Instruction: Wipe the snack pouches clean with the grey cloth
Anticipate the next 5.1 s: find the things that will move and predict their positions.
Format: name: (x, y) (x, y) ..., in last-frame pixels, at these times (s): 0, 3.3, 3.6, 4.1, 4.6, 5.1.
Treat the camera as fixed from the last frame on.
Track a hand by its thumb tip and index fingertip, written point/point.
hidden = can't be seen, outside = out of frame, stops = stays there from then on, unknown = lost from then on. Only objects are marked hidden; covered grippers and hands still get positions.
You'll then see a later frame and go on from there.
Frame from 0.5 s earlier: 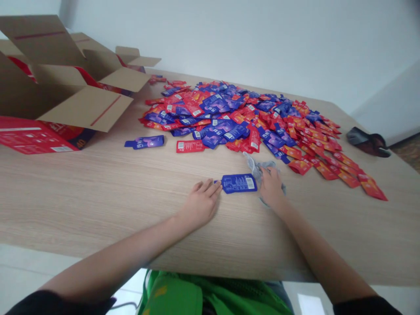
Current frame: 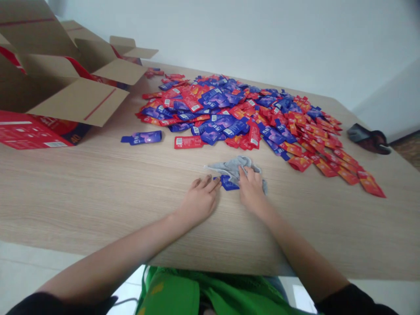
grey cloth: (241, 170) (258, 179) (258, 179) (258, 179) (265, 168) (251, 171)
blue snack pouch: hidden (229, 96) (237, 88) (222, 171) (230, 175) (228, 178)
left hand: (215, 197)/(222, 184) (207, 97)/(209, 93) (202, 86)/(204, 91) (206, 172)/(208, 171) (213, 196)/(220, 182) (214, 196)/(220, 184)
right hand: (243, 183)/(239, 168) (230, 100)/(231, 93) (238, 94)/(238, 93) (233, 169)/(227, 156) (265, 158)/(262, 153) (239, 168)/(238, 163)

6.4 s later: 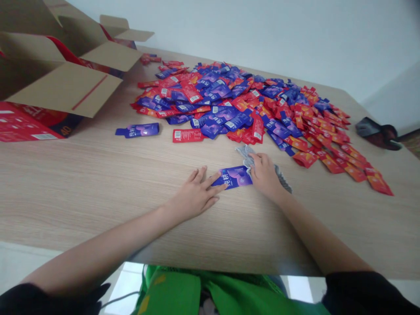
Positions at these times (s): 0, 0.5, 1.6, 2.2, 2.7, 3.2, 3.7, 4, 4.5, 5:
grey cloth: (261, 167) (255, 176) (233, 175) (230, 167) (231, 174) (237, 178) (259, 170) (269, 174) (266, 174) (270, 174)
blue snack pouch: (234, 178) (232, 179) hidden (223, 184) (229, 179) (236, 175) (238, 176) (239, 168) (244, 205) (247, 204)
left hand: (216, 199)/(226, 187) (216, 201)/(221, 183) (214, 196)/(218, 184) (212, 196)/(219, 183) (213, 196)/(219, 182) (207, 196)/(220, 182) (231, 178)/(221, 167) (229, 180)/(230, 172) (225, 200)/(225, 195) (232, 195)/(239, 187)
right hand: (252, 166)/(248, 153) (243, 177)/(238, 165) (222, 178)/(219, 168) (221, 169)/(219, 159) (228, 176)/(221, 166) (236, 182)/(227, 174) (270, 171)/(263, 163) (283, 172)/(277, 164) (278, 173)/(271, 165) (283, 172)/(276, 164)

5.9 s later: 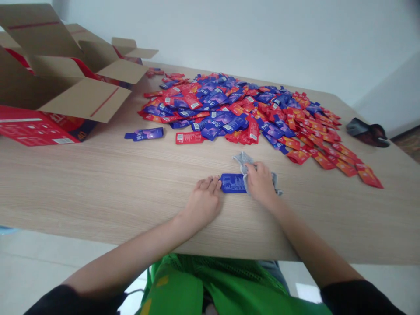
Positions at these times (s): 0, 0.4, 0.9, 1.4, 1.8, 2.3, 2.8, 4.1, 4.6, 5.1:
grey cloth: (254, 173) (233, 174) (237, 168) (258, 173) (242, 176) (233, 177) (257, 174) (242, 167) (255, 173) (252, 172)
blue snack pouch: (235, 183) (232, 183) (229, 183) (235, 183) (226, 184) (231, 183) (236, 183) (228, 183) (234, 183) (233, 182)
right hand: (251, 172)/(246, 164) (223, 174)/(219, 167) (234, 170)/(227, 160) (252, 174)/(250, 164) (233, 181)/(232, 168) (230, 177)/(227, 164) (254, 172)/(250, 155) (235, 173)/(227, 161) (249, 173)/(245, 161) (244, 175)/(239, 164)

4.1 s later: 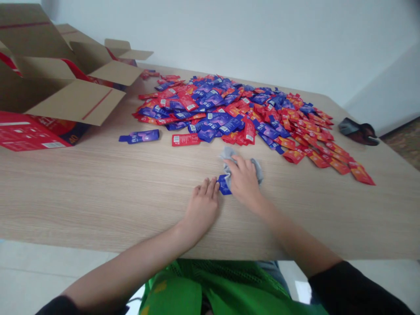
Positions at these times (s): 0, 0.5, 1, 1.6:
grey cloth: (240, 168) (253, 174) (250, 173) (267, 196)
left hand: (215, 199)/(218, 186) (215, 199)/(218, 185) (214, 198)/(218, 185) (227, 194)/(223, 176)
right hand: (233, 175)/(225, 162) (247, 175)/(243, 163) (242, 176)/(237, 166) (254, 174)/(250, 166)

